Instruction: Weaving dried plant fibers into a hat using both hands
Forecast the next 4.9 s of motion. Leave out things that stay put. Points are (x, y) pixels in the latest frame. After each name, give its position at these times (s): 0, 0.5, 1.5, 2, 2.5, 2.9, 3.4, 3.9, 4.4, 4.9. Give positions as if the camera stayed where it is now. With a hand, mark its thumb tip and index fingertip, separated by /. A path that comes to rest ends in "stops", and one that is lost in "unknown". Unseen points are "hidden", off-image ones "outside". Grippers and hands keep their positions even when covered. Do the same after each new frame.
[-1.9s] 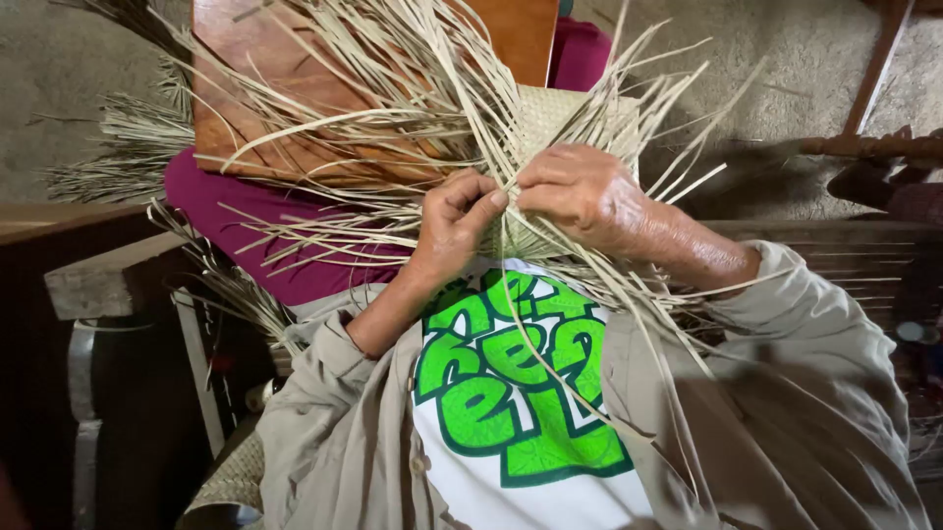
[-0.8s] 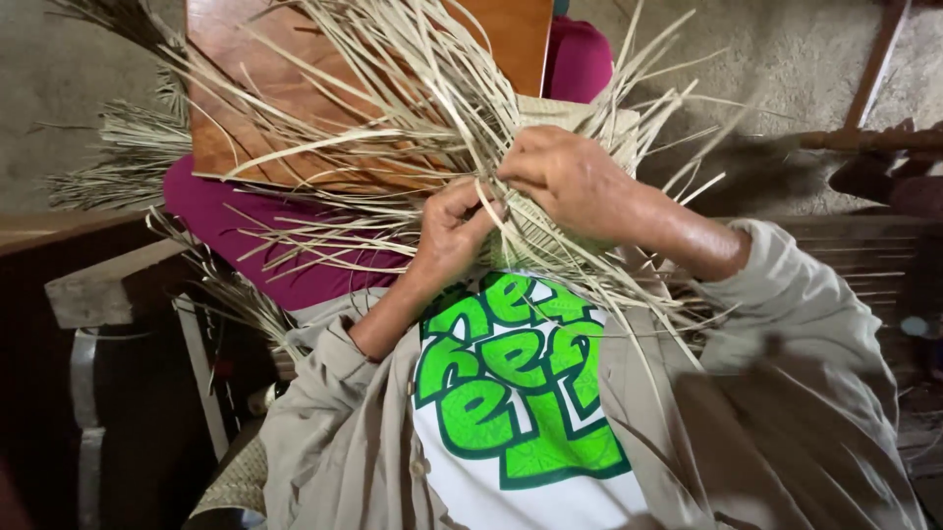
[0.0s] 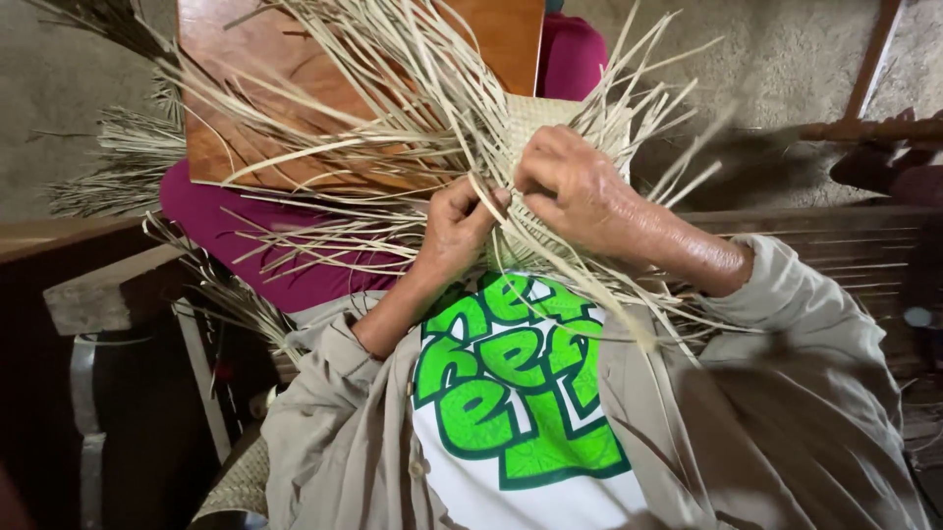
left hand: (507, 195)/(501, 208) (513, 195)/(504, 214) (510, 202)/(509, 200) (508, 191)/(508, 202) (520, 186)/(498, 208) (510, 175)/(494, 183) (504, 157)/(488, 159) (507, 175)/(481, 148) (504, 173)/(490, 172) (471, 130)/(497, 164)
right hand: (523, 196)/(528, 190) (530, 204)/(529, 193) (510, 174)/(512, 181) (526, 228)/(522, 217) (746, 148)/(557, 173) (496, 246)/(500, 233) (505, 183)/(493, 167) (505, 174)/(504, 152) (477, 206)/(483, 205) (497, 239)/(532, 222)

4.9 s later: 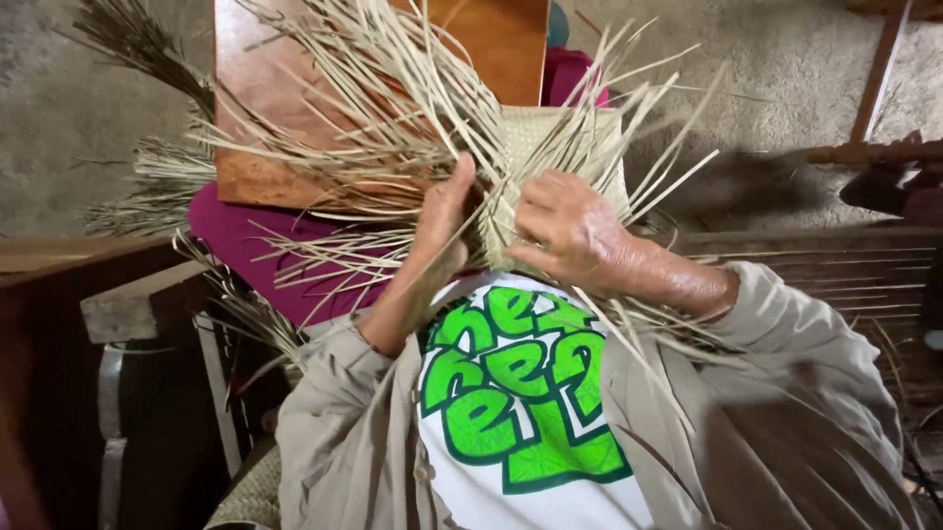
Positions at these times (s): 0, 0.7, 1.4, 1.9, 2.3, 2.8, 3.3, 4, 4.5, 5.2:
left hand: (475, 150)/(500, 182) (494, 236)/(492, 231) (497, 235)/(495, 230) (503, 238)/(503, 232) (507, 241)/(503, 237) (500, 234)/(495, 233) (497, 225)/(498, 232) (494, 222)/(497, 230) (500, 224)/(502, 228) (502, 219)/(503, 228)
right hand: (500, 251)/(534, 234) (511, 238)/(529, 235) (510, 224)/(527, 228) (516, 244)/(532, 219) (483, 235)/(486, 235) (502, 199)/(520, 205) (518, 196)/(536, 197) (520, 257)/(524, 260) (494, 211)/(509, 206) (526, 221)/(530, 218)

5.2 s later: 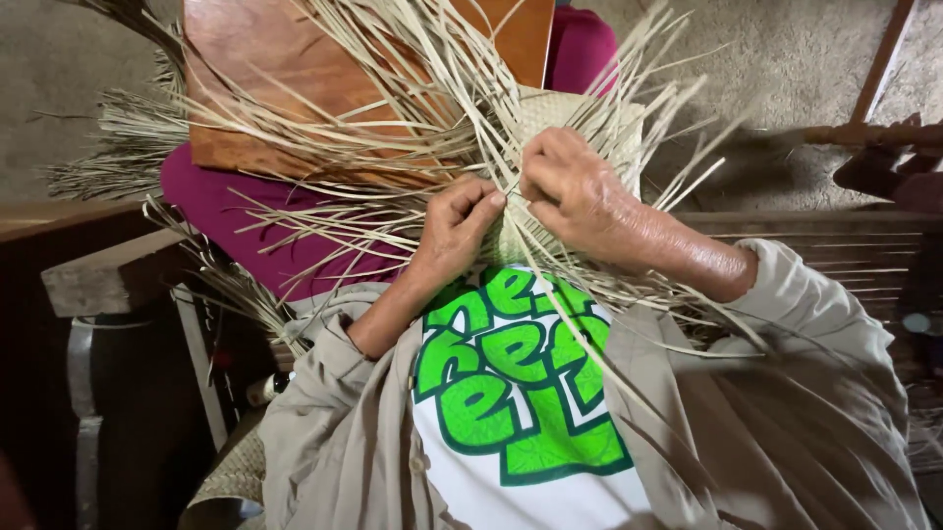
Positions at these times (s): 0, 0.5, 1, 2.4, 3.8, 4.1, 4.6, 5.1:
partly woven straw hat: (542, 165) (544, 169) (542, 169) (540, 167) (550, 176) stops
left hand: (503, 197)/(503, 206) (512, 205)/(509, 212) (512, 207)/(504, 212) (511, 197)/(504, 218) (531, 199)/(529, 215) (532, 208)/(526, 219) (527, 211)/(519, 226) (543, 207)/(531, 220)
right hand: (528, 200)/(534, 197) (516, 214)/(515, 211) (498, 178)/(498, 182) (523, 231)/(539, 244) (546, 204)/(553, 190) (549, 209)/(554, 194) (541, 215)/(538, 192) (533, 202)/(543, 201)

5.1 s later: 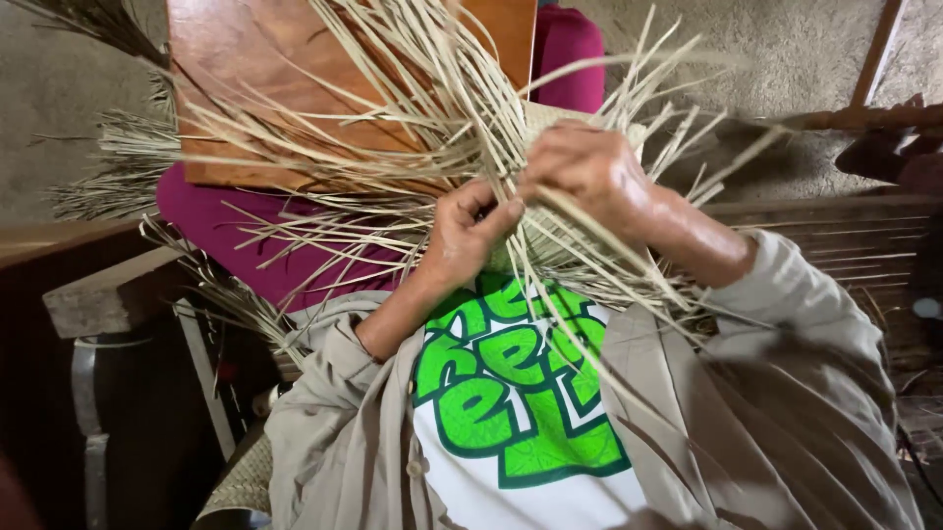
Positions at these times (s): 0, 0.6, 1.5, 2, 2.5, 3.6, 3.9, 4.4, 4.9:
partly woven straw hat: (542, 180) (539, 182) (543, 139) (520, 88) (520, 103) (533, 104) (532, 98) (538, 101) (544, 102)
left hand: (532, 206)/(520, 220) (525, 211)/(525, 212) (547, 121)/(525, 140) (462, 126)/(461, 114) (444, 161)/(457, 160) (510, 125)/(498, 117) (492, 136)/(488, 131) (522, 138)/(503, 122) (523, 147)/(491, 141)
right hand: (521, 201)/(532, 200) (483, 117)/(498, 126) (516, 213)/(523, 190) (479, 214)/(487, 213) (474, 214)/(487, 202) (513, 181)/(488, 180) (491, 161)/(490, 129) (505, 140)/(501, 116) (515, 148)/(506, 136)

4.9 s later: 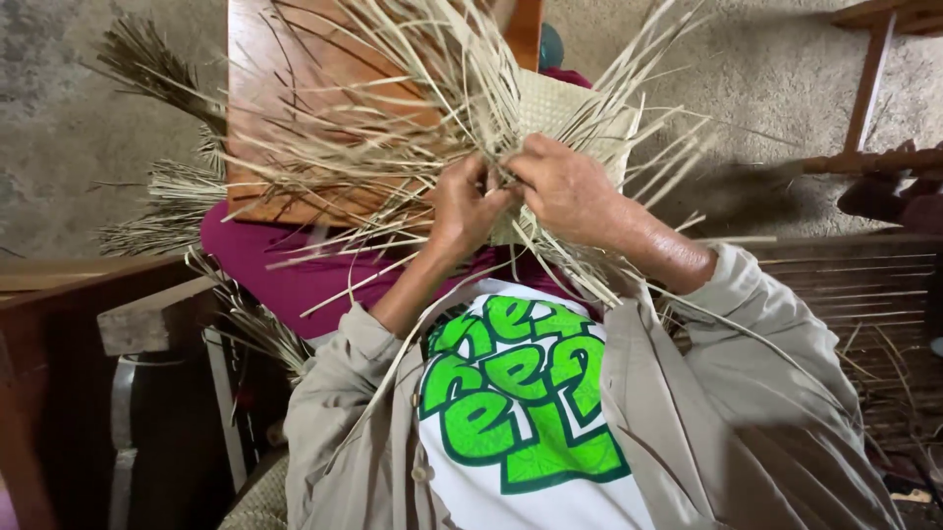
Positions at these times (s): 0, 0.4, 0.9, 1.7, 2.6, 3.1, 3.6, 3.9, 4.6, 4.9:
left hand: (525, 189)/(497, 184) (524, 180)/(508, 170) (515, 174)/(507, 165) (501, 213)/(500, 208) (501, 208)/(498, 195) (499, 208)/(493, 204) (497, 204)/(497, 202) (496, 201)/(502, 206) (500, 205)/(502, 204) (487, 195)/(492, 205)
right hand: (518, 189)/(510, 179) (523, 178)/(536, 182) (498, 214)/(515, 189) (507, 213)/(533, 210) (497, 216)/(494, 209) (470, 185)/(477, 189) (502, 180)/(525, 178) (503, 168)/(527, 170) (492, 197)/(502, 187) (490, 203)/(494, 203)

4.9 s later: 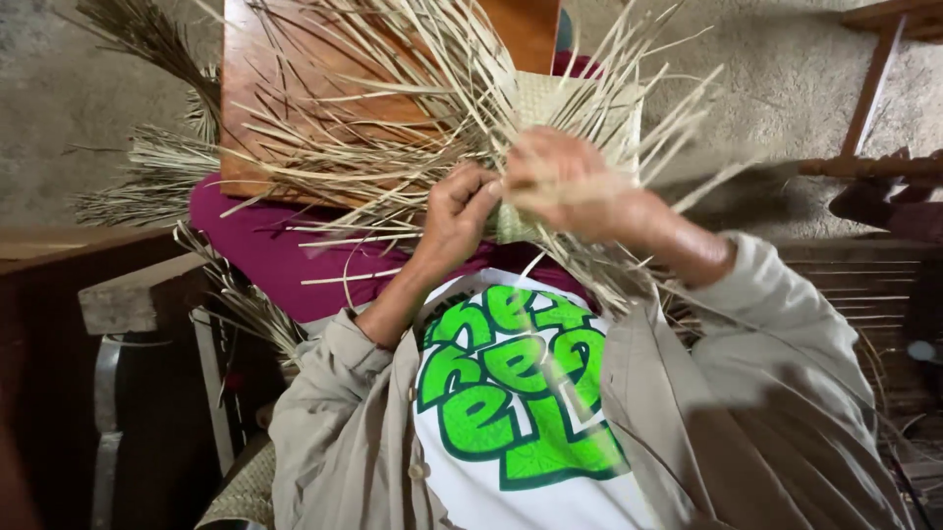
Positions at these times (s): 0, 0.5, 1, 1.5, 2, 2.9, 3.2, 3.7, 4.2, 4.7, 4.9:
partly woven straw hat: (545, 150) (555, 156) (553, 161) (552, 164) (552, 171) (558, 173) (557, 174) (558, 175) (555, 184) stops
left hand: (499, 184)/(503, 194) (518, 192)/(518, 204) (519, 194)/(516, 202) (524, 202)/(519, 205) (522, 210)/(521, 210) (522, 199)/(517, 217) (520, 196)/(516, 213) (527, 204)/(521, 214) (534, 215)/(531, 220) (535, 206)/(529, 215) (536, 202)/(528, 217)
right hand: (502, 192)/(505, 192) (529, 199)/(548, 199) (518, 203)/(520, 195) (512, 183)/(514, 182) (517, 185)/(526, 183) (536, 208)/(549, 196) (555, 216)/(555, 200) (540, 212)/(544, 214) (510, 124)/(506, 155) (535, 190)/(541, 185) (526, 200)/(532, 183)

